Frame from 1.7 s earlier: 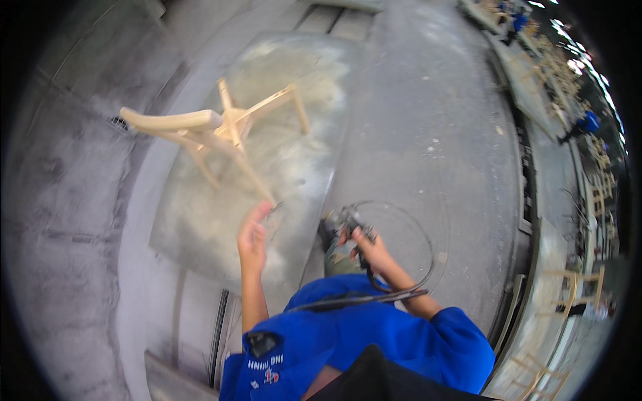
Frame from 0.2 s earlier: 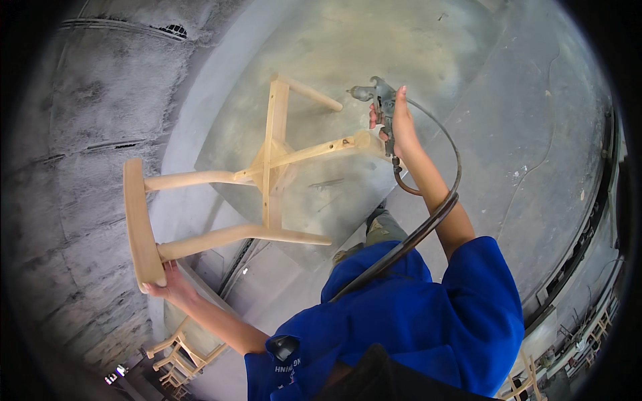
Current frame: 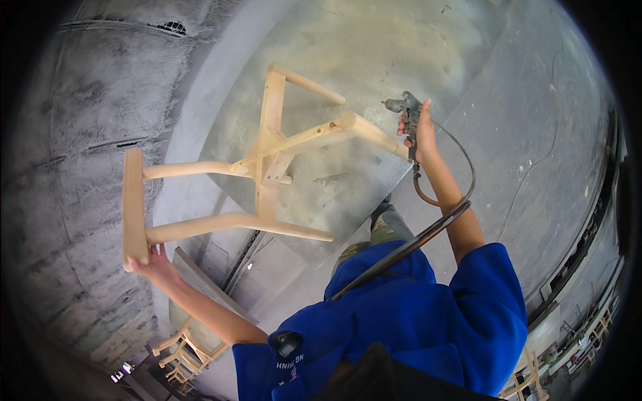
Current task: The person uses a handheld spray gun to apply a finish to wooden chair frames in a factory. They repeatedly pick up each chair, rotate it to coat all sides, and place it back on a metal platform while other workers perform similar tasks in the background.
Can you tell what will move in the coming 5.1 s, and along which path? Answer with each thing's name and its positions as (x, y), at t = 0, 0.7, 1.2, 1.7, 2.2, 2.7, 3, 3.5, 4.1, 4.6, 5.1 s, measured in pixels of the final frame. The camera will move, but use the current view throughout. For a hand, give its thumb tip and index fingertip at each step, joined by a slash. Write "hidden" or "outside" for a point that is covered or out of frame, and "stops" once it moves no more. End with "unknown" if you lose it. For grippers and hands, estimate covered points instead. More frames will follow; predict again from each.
wooden chair frame: (263, 160) (246, 161) (242, 172) (234, 202) (232, 219) (230, 243) (238, 233) (243, 191) (243, 171) (245, 185) (231, 217)
metal spray gun with hoses: (409, 114) (424, 191) (443, 266) (314, 261) (317, 282) (268, 282) (345, 278) (375, 266) (315, 206) (268, 219) (270, 197)
left hand: (128, 252)/(131, 240) (115, 184)/(98, 187) (115, 180)/(98, 181) (119, 193)/(98, 193) (117, 207)/(98, 202) (95, 229)/(99, 208) (107, 222)/(101, 205) (96, 205)/(95, 194) (92, 206)/(91, 197) (105, 219)/(103, 209) (125, 247)/(118, 236)
right hand: (429, 100)/(402, 118) (468, 200)/(406, 184) (458, 271)/(437, 257) (322, 283)/(322, 256) (328, 313)/(327, 278) (304, 286)/(257, 276) (368, 275)/(335, 277) (385, 256)/(368, 261) (323, 199)/(311, 210) (276, 234)/(273, 223) (277, 185)/(266, 202)

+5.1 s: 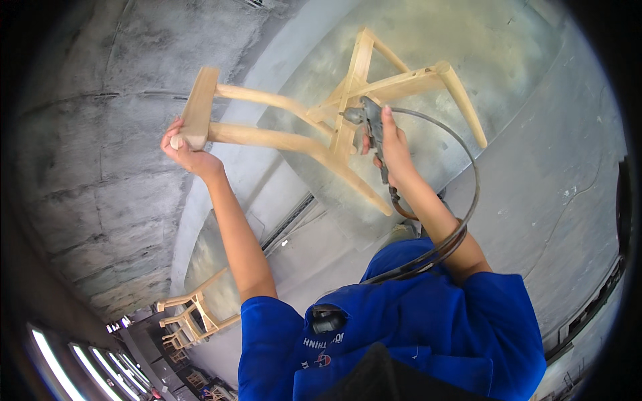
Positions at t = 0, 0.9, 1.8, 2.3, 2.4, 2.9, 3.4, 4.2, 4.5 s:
wooden chair frame: (339, 112) (344, 100) (397, 85) (388, 76) (388, 85) (341, 121) (309, 100) (263, 94) (262, 95)
metal spray gun with hoses: (371, 120) (513, 130) (597, 222) (523, 192) (516, 192) (457, 90) (469, 134) (317, 112) (347, 147)
left hand: (181, 136)/(175, 128) (169, 124)/(175, 113) (396, 95)/(382, 58) (278, 103)/(269, 90) (283, 122)/(278, 110) (193, 143)/(150, 126) (274, 135)/(226, 137) (313, 149)/(284, 150) (311, 147)/(283, 148)
right hand: (385, 104)/(362, 128) (530, 116)/(507, 125) unknown

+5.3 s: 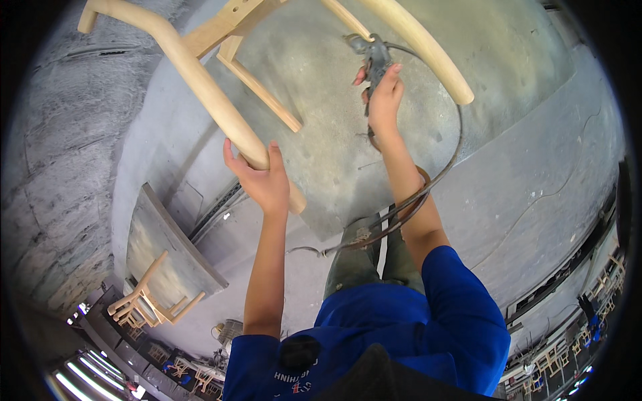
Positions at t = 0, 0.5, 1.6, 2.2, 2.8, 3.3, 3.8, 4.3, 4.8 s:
wooden chair frame: (213, 34) (218, 34) (179, 89) (223, 129) (338, 122) (404, 97) (400, 104) stops
metal spray gun with hoses: (375, 58) (308, 117) outside hidden hidden (525, 346) (501, 249) (492, 266) (437, 255)
left hand: (275, 144)/(230, 141) (274, 145)/(230, 140) (315, 186)/(289, 171) (351, 207)/(317, 190) (365, 203)/(347, 188) (355, 149)/(349, 130) (331, 302)/(333, 300) (322, 329)/(321, 324) (308, 335)/(304, 334)
right hand: (399, 60)/(362, 73) (310, 139)/(314, 113) (510, 384)/outside unknown

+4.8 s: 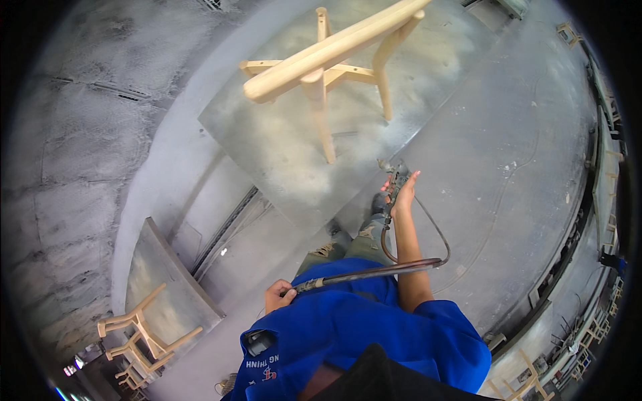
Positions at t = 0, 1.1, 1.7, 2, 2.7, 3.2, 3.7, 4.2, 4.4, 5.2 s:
wooden chair frame: (321, 74) (321, 74) (321, 74) (321, 74) (325, 70) (354, 89) (342, 57) stops
metal spray gun with hoses: (397, 178) (424, 263) (557, 78) (521, 177) (394, 243) (444, 213) (496, 186) (470, 133) (467, 136) (434, 151)
left hand: (295, 290)/(291, 290) (295, 274)/(298, 265) (302, 262)/(305, 252) (317, 243)/(311, 230) (258, 102)/(260, 83) (375, 191)/(330, 103) (427, 29)/(405, 4) (333, 227)/(336, 225) (315, 252)/(320, 252) (345, 251)/(332, 257)
right hand: (420, 171)/(391, 176) (479, 321)/(413, 245) (592, 78)/(543, 93) (533, 203)/(499, 192) (403, 258)/(385, 252) (453, 224)/(429, 224) (500, 202)/(487, 186) (496, 182)/(467, 139) (494, 151)/(454, 132) (460, 154)/(429, 144)

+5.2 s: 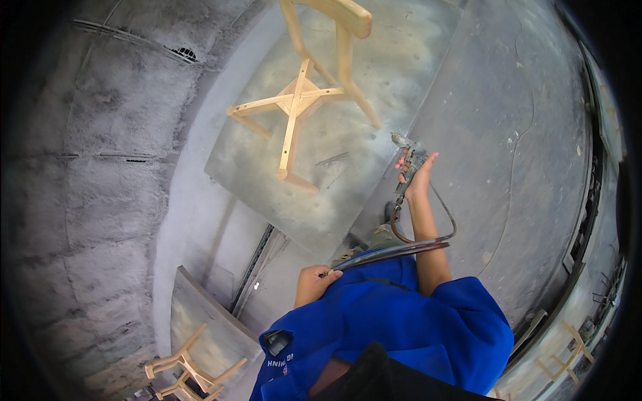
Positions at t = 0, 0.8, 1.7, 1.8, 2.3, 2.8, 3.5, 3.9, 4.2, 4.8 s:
metal spray gun with hoses: (412, 158) (381, 184) (357, 184) (346, 171) (336, 174) (439, 208) (401, 95) (416, 62) (422, 71) (446, 239)
left hand: (341, 273)/(332, 280) (348, 282)/(337, 287) (342, 279)/(334, 281) (344, 277)/(336, 280) (329, 271)/(324, 277) (350, 247)/(349, 255) (394, 209)/(389, 217) (408, 210)/(403, 215) (403, 220)/(401, 222) (307, 137)/(292, 113)
right hand: (438, 154)/(406, 153) (400, 168)/(372, 182) (368, 172)/(352, 186) (358, 161)/(338, 171) (346, 166)/(330, 174) (436, 197)/(434, 207) (410, 81)/(398, 95) (430, 48)/(410, 61) (438, 58)/(417, 71) (438, 230)/(436, 238)

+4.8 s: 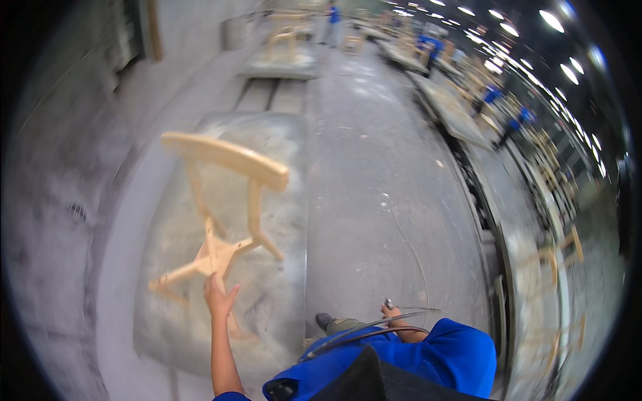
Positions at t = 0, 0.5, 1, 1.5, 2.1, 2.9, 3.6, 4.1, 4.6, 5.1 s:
wooden chair frame: (215, 255) (218, 252) (219, 286) (199, 297) (192, 257) stops
metal spray gun with hoses: (389, 305) (388, 343) (375, 318) (374, 278) (340, 241) (309, 294) (335, 289) (337, 301) (357, 282) (350, 279)
left hand: (239, 288)/(215, 270) (224, 280)/(204, 251) (231, 307)/(202, 292) (228, 301)/(199, 309) (206, 258)/(186, 276) (303, 328)/(289, 314) (297, 348)/(284, 332) (295, 356)/(284, 339) (308, 381)/(297, 363) outside/(311, 382)
right hand: (379, 304)/(381, 310) (380, 341)/(387, 347) (366, 319)/(376, 327) (367, 279)/(371, 286) (342, 246)/(341, 255) (309, 297)/(313, 306) (344, 279)/(329, 292) (347, 291)/(335, 290) (374, 270)/(350, 280) (364, 269)/(346, 278)

